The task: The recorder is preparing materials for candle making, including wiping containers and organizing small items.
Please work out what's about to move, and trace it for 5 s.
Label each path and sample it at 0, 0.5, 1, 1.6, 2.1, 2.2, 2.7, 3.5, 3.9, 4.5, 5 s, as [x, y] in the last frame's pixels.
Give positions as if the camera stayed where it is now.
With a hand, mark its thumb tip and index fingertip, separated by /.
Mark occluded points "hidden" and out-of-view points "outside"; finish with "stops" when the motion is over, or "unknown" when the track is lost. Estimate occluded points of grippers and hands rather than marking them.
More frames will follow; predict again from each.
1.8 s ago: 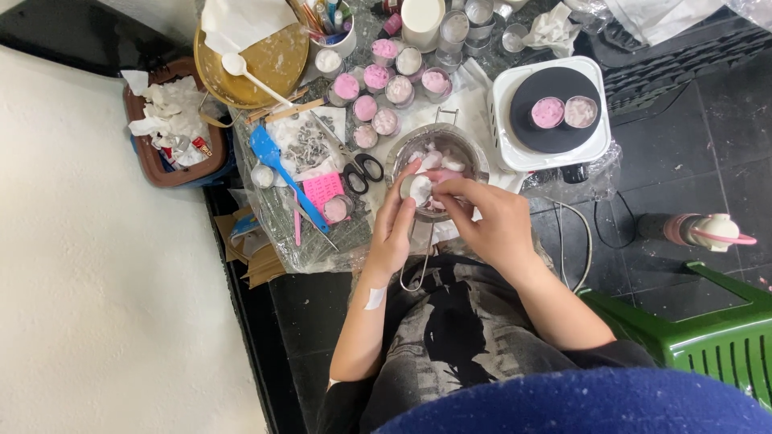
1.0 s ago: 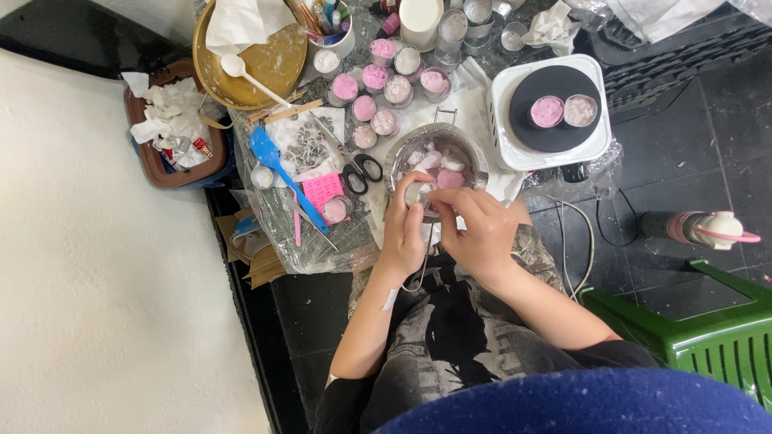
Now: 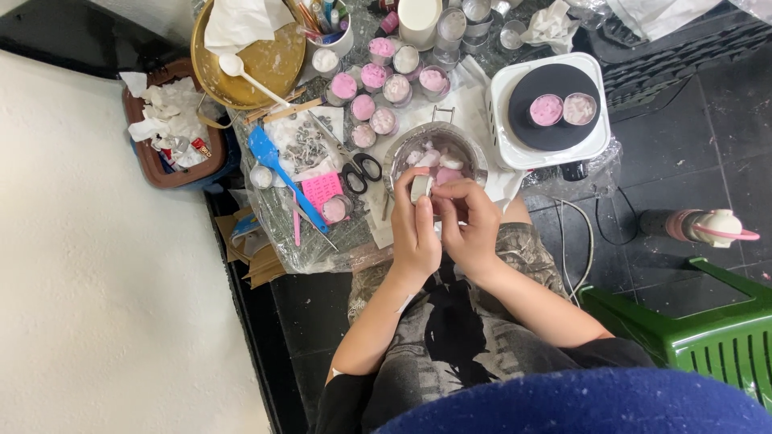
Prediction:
white wax disc: [427, 187] [428, 185] [429, 185] [427, 187] [423, 189] [423, 189] [423, 188] [450, 179] [449, 176] [446, 180] [431, 187]
left hand: [422, 196]/[425, 171] [412, 191]/[425, 168] [410, 189]/[424, 165] [416, 172]/[430, 169] [404, 172]/[425, 172] [403, 171]/[424, 171] [397, 174]/[422, 170] [387, 170]/[418, 171] [397, 169]/[424, 180] [428, 173]/[431, 182] [418, 173]/[423, 177]
right hand: [441, 196]/[442, 190] [439, 195]/[440, 190] [441, 193]/[442, 190] [439, 192]/[440, 191] [439, 191]/[439, 192] [438, 191]/[439, 192] [437, 192]/[439, 193] [465, 187]/[466, 177] [460, 183]/[465, 169] [460, 192]/[457, 172] [449, 190]/[459, 169]

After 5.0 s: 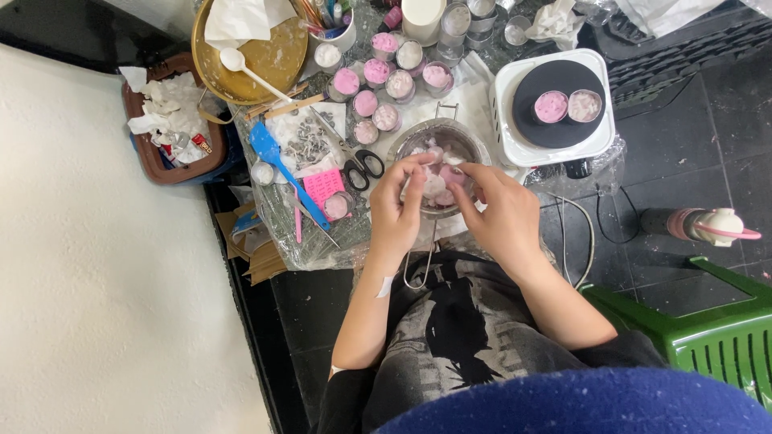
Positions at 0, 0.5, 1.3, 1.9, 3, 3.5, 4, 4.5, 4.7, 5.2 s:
thin metal tool with pink handle: hidden hidden hidden hidden [442, 215] [612, 134] [597, 137] [581, 130] stops
left hand: [420, 170]/[425, 175] [406, 171]/[424, 154] [426, 202]/[423, 181] [433, 206]/[430, 197] [430, 203]/[418, 172] [467, 207]/[418, 146] stops
right hand: [451, 187]/[461, 166] [437, 197]/[438, 157] [488, 16]/outside [453, 195]/[445, 175] [455, 195]/[437, 177] [579, 133]/[577, 126] [575, 125]/[582, 125] [582, 113]/[577, 125] [584, 105]/[575, 125] [596, 105]/[580, 129]

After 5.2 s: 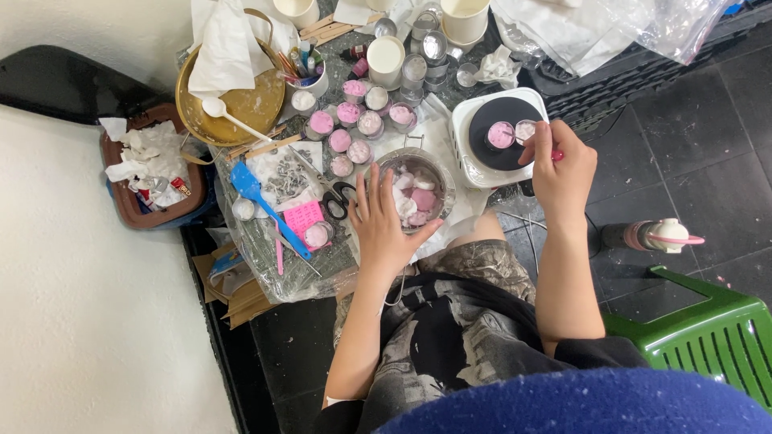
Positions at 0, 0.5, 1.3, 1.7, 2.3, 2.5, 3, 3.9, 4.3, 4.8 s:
thin metal tool with pink handle: [533, 143] [537, 144] [562, 143] stops
right hand: [540, 121]/[530, 142] [551, 120]/[533, 143] [581, 118]/[557, 143] stops

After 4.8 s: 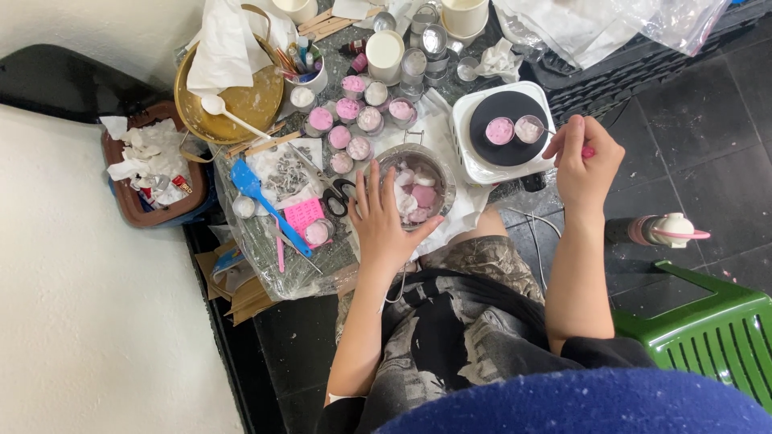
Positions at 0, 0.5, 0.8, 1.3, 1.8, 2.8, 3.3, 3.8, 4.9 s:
thin metal tool with pink handle: [561, 137] [546, 146] [528, 143] [529, 142] [529, 144] [534, 141] [530, 146] [560, 139] [562, 137]
right hand: [575, 114]/[554, 140] [555, 121]/[536, 148] [540, 121]/[522, 146] [546, 118]/[527, 146] [541, 123]/[525, 147] [545, 119]/[532, 145] [542, 123]/[528, 149] [577, 114]/[555, 142] [581, 112]/[559, 142]

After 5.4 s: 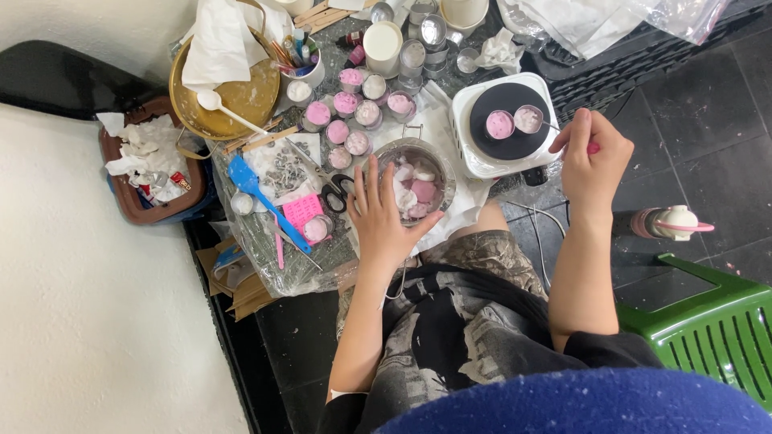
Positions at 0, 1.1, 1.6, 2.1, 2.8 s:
thin metal tool with pink handle: [563, 133] [445, 221] [388, 209] [390, 213] [438, 204]
left hand: [443, 215]/[387, 164] [424, 216]/[419, 207] [391, 204]/[388, 201] [403, 213]/[400, 208] [410, 217]/[399, 203]
right hand: [583, 106]/[560, 137] [425, 205]/[437, 194] [511, 194]/[546, 178] [531, 185]/[561, 171] [429, 211]/[422, 204]

